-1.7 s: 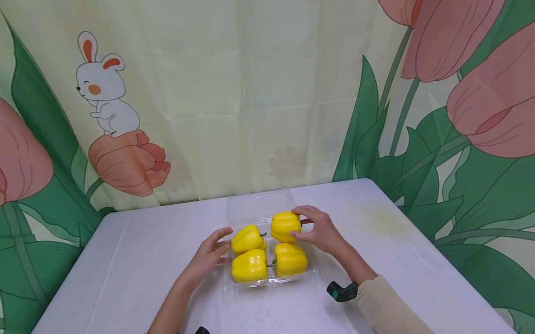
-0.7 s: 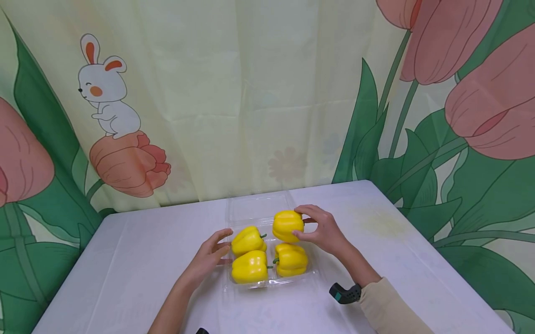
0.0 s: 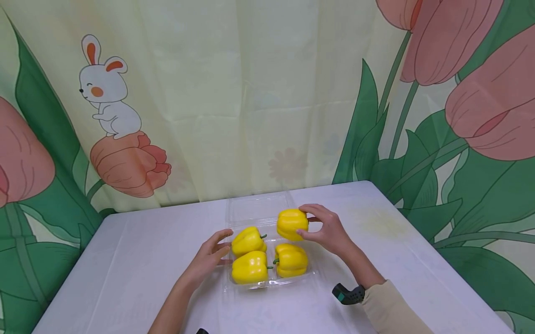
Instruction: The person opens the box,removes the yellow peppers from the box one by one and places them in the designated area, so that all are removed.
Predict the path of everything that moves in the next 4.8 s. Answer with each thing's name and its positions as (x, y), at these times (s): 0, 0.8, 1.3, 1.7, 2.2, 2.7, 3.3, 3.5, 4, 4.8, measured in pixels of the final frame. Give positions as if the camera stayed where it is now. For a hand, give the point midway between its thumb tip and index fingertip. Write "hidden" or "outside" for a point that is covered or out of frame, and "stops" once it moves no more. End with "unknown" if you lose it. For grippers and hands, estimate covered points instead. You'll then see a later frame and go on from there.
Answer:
yellow bell pepper: (292, 225) (296, 224) (300, 223) (303, 222) (305, 222) (309, 221) (313, 219) (314, 219) (317, 220) (319, 224)
right hand: (300, 220) (304, 219) (308, 219) (312, 218) (314, 218) (318, 216) (322, 215) (323, 215) (326, 216) (326, 219)

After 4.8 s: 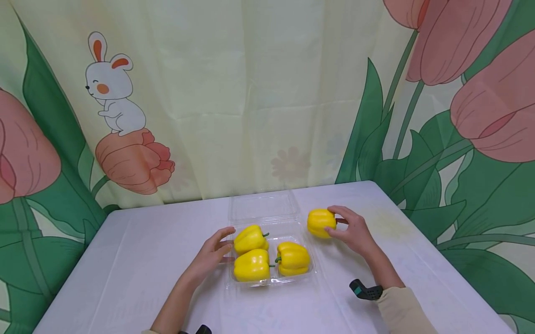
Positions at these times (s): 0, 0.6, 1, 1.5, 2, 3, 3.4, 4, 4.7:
right hand: (329, 219) (327, 223) (324, 224) (322, 225) (321, 225) (318, 227) (320, 225) stops

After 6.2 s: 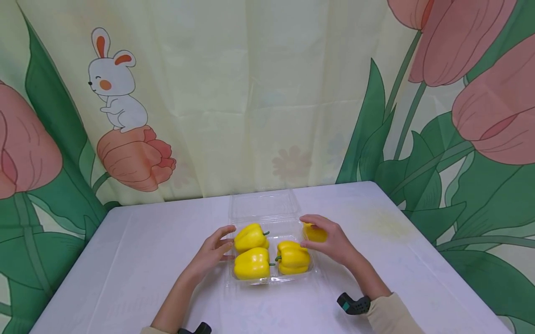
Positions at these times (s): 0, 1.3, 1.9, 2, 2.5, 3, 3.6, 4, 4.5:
right hand: (303, 232) (294, 244) (292, 250) (292, 251) (291, 254) (291, 257) (291, 255) (290, 252) (292, 248)

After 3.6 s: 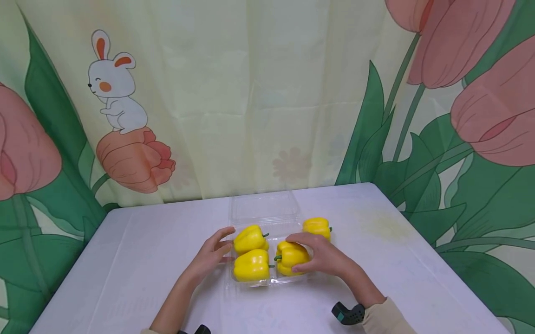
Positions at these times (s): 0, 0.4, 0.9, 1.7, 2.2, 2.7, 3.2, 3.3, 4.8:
yellow bell pepper: (293, 258) (292, 256) (293, 251) (298, 248) (301, 245) (305, 243) (309, 243) (310, 243) (320, 244)
right hand: (291, 256) (290, 254) (292, 250) (298, 246) (301, 242) (305, 240) (309, 240) (309, 240) (321, 240)

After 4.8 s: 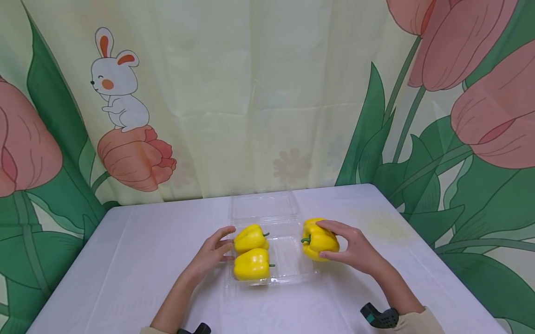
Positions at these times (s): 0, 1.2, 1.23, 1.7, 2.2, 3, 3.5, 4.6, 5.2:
yellow bell pepper: (320, 243) (328, 244) (328, 244) (330, 244) (333, 246) (334, 249) (334, 252) (332, 255) (330, 259)
right hand: (321, 240) (328, 240) (328, 241) (331, 241) (333, 242) (334, 246) (333, 248) (331, 253) (329, 257)

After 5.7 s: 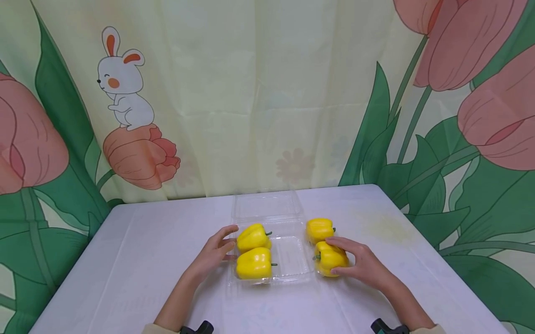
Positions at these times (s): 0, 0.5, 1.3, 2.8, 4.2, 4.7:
right hand: (330, 257) (331, 257) (330, 248) (315, 245) (301, 247) (297, 248)

